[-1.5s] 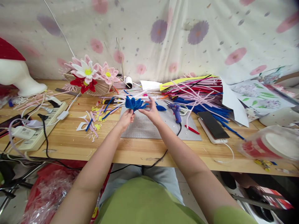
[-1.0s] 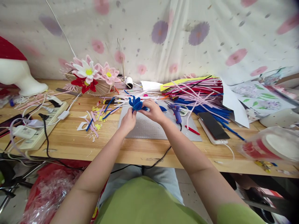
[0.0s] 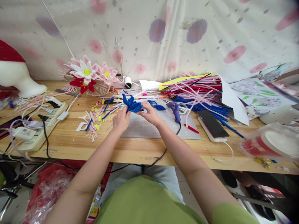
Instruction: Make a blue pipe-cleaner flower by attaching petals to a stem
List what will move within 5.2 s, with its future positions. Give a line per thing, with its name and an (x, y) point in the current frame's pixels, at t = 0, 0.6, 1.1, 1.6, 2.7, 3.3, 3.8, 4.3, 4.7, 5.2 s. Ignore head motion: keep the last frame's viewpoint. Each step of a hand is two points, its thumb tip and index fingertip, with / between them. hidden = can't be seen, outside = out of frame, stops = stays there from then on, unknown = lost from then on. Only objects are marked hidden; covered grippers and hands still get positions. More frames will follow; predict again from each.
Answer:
blue pipe-cleaner flower: (132, 105) (132, 106) (130, 107) (130, 107) (132, 106) (135, 106) (135, 103) (136, 101) (138, 102) (136, 104)
left hand: (129, 111)/(128, 111) (129, 113)/(128, 112) (127, 114)/(126, 111) (127, 114)/(126, 113) (129, 110)/(130, 113) (133, 112)/(134, 115) (135, 115)/(137, 115) (135, 114)/(136, 115) (130, 110)/(128, 110) (131, 110)/(129, 111)
right hand: (135, 112)/(138, 111) (133, 113)/(138, 107) (133, 116)/(136, 108) (135, 112)/(136, 109) (140, 103)/(143, 100) (131, 112)/(129, 115) (131, 107)/(131, 112) (131, 108)/(132, 111) (135, 108)/(135, 112) (133, 111)/(135, 115)

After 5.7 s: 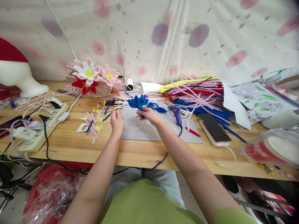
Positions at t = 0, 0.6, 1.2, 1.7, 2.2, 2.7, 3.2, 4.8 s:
blue pipe-cleaner flower: (138, 103) (137, 102) (138, 106) (130, 106) (130, 104) (128, 104) (126, 107) (145, 113)
left hand: (119, 110)/(121, 115) (135, 112)/(137, 117) (143, 117)/(146, 114) (137, 109)/(138, 111) (135, 108)/(138, 109) (131, 107)/(134, 110) (132, 108)/(135, 111) (146, 118)/(143, 123)
right hand: (136, 111)/(137, 113) (138, 109)/(141, 113) (140, 112)/(144, 117) (137, 116)/(140, 122) (135, 115)/(138, 120) (133, 118)/(135, 122) (132, 119)/(134, 124) (148, 122)/(146, 122)

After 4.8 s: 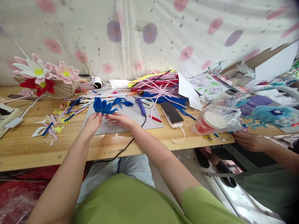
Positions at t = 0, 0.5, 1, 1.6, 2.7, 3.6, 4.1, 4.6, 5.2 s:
blue pipe-cleaner flower: (103, 107) (97, 105) (96, 103) (92, 106) (90, 101) (89, 107) (81, 110) (77, 110) (84, 110)
blue pipe-cleaner petal: (118, 100) (118, 100) (118, 100) (118, 100) (118, 100) (119, 102) (121, 103) (117, 105) (98, 112)
left hand: (104, 112)/(101, 117) (96, 117)/(96, 121) (94, 120)/(94, 118) (94, 123)/(94, 122) (89, 118)/(94, 113) (94, 117)/(95, 112) (92, 118)/(89, 115) (88, 114)/(87, 113) (92, 112)/(97, 113)
right hand: (107, 115)/(106, 116) (92, 111)/(93, 114) (92, 111)/(91, 113) (90, 113)/(88, 115) (88, 110)/(86, 110) (121, 106)/(122, 106) (124, 104)/(125, 105) (116, 108)/(119, 107) (105, 111)/(107, 111)

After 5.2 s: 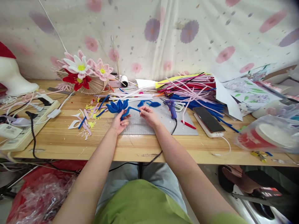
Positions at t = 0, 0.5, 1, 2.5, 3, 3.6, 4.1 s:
blue pipe-cleaner flower: (117, 107) (110, 107) (113, 107) (116, 107) stops
blue pipe-cleaner petal: (129, 110) (123, 111) (126, 112) stops
purple hot glue gun: (171, 106) (171, 106) (170, 104) (150, 111) stops
left hand: (124, 110)/(128, 111) (123, 112)/(120, 112) (126, 113)/(123, 113) (129, 113)/(123, 114) stops
right hand: (139, 110)/(140, 109) (167, 113)/(170, 117) (165, 106)/(169, 104) (145, 115)/(150, 118) (145, 116)/(148, 117) stops

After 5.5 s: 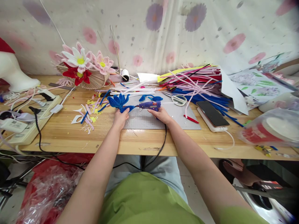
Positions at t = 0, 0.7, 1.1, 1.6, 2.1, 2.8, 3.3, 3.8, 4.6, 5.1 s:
purple hot glue gun: (152, 106) (152, 106) (152, 105) (152, 106) (153, 105) (152, 105) (152, 106) (152, 105) (174, 100) (172, 100)
right hand: (147, 110)/(152, 113) (148, 110)/(152, 113) (148, 110)/(152, 112) (147, 110)/(152, 113) (147, 109)/(153, 112) (147, 111)/(152, 113) (147, 111)/(152, 113) (148, 111)/(152, 113) (170, 102)/(173, 102) (164, 111)/(171, 111)

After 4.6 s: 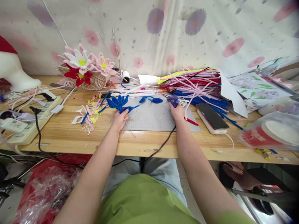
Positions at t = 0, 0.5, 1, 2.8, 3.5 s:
blue pipe-cleaner flower: (117, 103) (117, 103) (117, 103) (129, 103) (129, 103)
blue pipe-cleaner petal: (129, 109) (128, 108) (129, 108) (138, 102) (138, 103)
left hand: (131, 110)/(125, 110) (129, 110)/(124, 110) (128, 108)/(125, 110) (128, 109)/(134, 110) (129, 109)/(133, 111)
right hand: (170, 103)/(173, 104) (164, 112)/(171, 113) (125, 112)/(129, 112) (136, 105)/(138, 106) (134, 106)/(139, 109)

